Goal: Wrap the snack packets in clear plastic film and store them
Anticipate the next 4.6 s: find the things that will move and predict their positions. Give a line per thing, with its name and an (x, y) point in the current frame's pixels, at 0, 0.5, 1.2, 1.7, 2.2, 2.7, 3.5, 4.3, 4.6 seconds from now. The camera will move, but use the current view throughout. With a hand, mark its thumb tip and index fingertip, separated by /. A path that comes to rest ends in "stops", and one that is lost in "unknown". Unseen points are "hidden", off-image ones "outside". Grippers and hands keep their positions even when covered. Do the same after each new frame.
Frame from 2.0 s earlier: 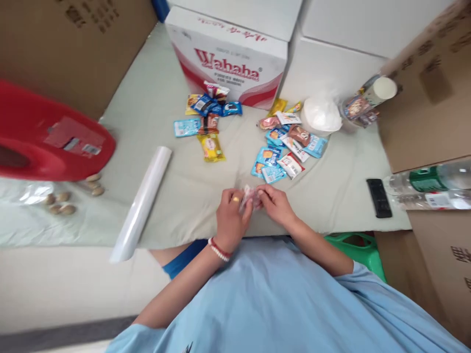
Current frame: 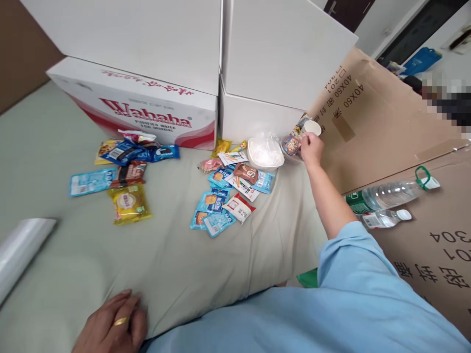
clear plastic film sheet: hidden (255, 154) (172, 291) (164, 284) (182, 289) (185, 281) (176, 285) (157, 294) (116, 298)
left hand: (140, 308)/(141, 300) (135, 309)/(141, 303) (170, 276)/(180, 274) (142, 265)/(146, 273) (177, 268)/(171, 255) (185, 271)/(174, 252) (137, 305)/(121, 294) (112, 299)/(121, 299) outside
right hand: (305, 136)/(300, 136) (256, 151)/(260, 157) (202, 254)/(214, 257) (207, 274)/(213, 265) (191, 264)/(194, 264) (211, 248)/(210, 250) (230, 232)/(228, 239) (189, 272)/(195, 236) (190, 283)/(178, 278)

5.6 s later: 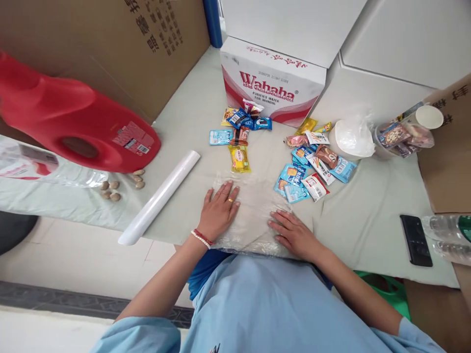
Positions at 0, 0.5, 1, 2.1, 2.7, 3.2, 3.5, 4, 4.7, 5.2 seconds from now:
yellow snack packet: (239, 158) (233, 153) (286, 155) (239, 215) (248, 213) stops
brown snack packet: (240, 136) (240, 136) (240, 136) (240, 136) (237, 137) (266, 160) (259, 154) (266, 153) stops
red and white snack packet: (315, 186) (315, 186) (315, 186) (315, 186) (315, 186) (315, 186) (315, 186) (313, 187) (333, 195) (251, 212)
left hand: (240, 204)/(243, 188) (236, 205)/(239, 188) (236, 205)/(239, 189) (235, 206)/(239, 190) (234, 206)/(239, 189) (234, 206)/(239, 190) (234, 205)/(240, 188) (235, 205)/(240, 187) (220, 213)/(226, 197) (220, 214)/(224, 199)
right hand: (277, 237)/(268, 226) (230, 163)/(231, 148) (288, 160)/(286, 151) (250, 226)/(237, 215) (235, 147)/(233, 131) (278, 163)/(273, 147) (266, 162)/(265, 148) (310, 196)/(313, 181) (337, 194)/(332, 190) (257, 203)/(252, 198)

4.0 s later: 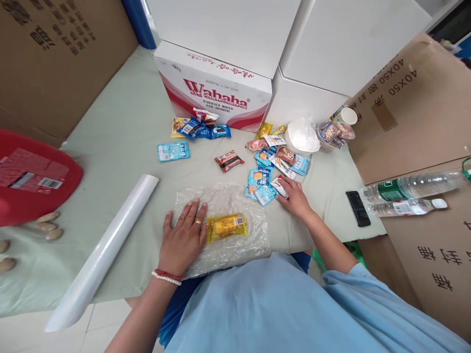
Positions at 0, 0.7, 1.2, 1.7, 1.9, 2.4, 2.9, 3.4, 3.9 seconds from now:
clear plastic film sheet: (223, 227) (223, 227) (223, 227) (223, 227) (223, 227) (220, 226) (221, 227) (221, 217) (223, 215)
red and white snack packet: (280, 185) (299, 189) (225, 227) (217, 229) (215, 230) (219, 230) (219, 230) (219, 230) (224, 216)
left hand: (206, 223)/(209, 202) (190, 237)/(194, 217) (190, 238)/(192, 220) (190, 239)/(192, 220) (191, 239)/(192, 220) (183, 283)/(192, 271) (173, 263)/(181, 261) (183, 225)/(186, 225) (225, 218)/(224, 208)
right hand: (279, 194)/(279, 180) (300, 187)/(296, 185) (230, 215)/(224, 211) (222, 237)/(211, 222) (222, 240)/(207, 225) (266, 257)/(255, 255) (265, 244)/(263, 246) (261, 213)/(266, 219) (257, 214)/(263, 220)

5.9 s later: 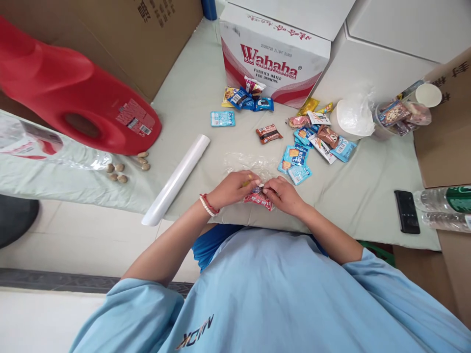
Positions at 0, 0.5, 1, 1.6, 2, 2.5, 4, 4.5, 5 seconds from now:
clear plastic film sheet: (252, 178) (248, 180) (250, 180) (259, 181) (256, 186) (250, 182) (247, 185) (254, 186) (262, 184)
red and white snack packet: (258, 197) (258, 193) (265, 193) (265, 193) (263, 191) (253, 183) (250, 184) (249, 184) (257, 183)
left hand: (258, 184)/(261, 188) (226, 166)/(224, 169) (263, 192)/(267, 187) (262, 192)/(267, 189) (261, 191)/(262, 192) (240, 184)/(242, 188) (233, 189)/(232, 186) (242, 188)/(241, 188) (256, 184)/(259, 187)
right hand: (264, 190)/(263, 194) (260, 190)/(265, 193) (268, 188)/(271, 188) (265, 163)/(267, 157) (260, 175)/(254, 175) (253, 198)/(240, 187) (253, 199)/(242, 196) (250, 199)/(242, 199) (259, 213)/(247, 200)

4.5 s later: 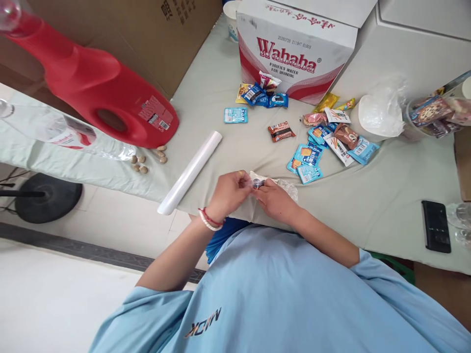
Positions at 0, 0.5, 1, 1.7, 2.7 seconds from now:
clear plastic film sheet: (262, 185) (269, 184) (273, 190) (275, 191) (296, 188)
red and white snack packet: (257, 182) (264, 183) (266, 187) (272, 190) (296, 193)
left hand: (249, 186)/(249, 186) (264, 183)/(266, 186) (263, 183)/(255, 174) (272, 188)/(259, 178) (286, 197)/(282, 190)
right hand: (257, 198)/(249, 196) (265, 213)/(254, 198) (286, 176)/(289, 166) (286, 193)/(283, 193) (301, 195)/(289, 182)

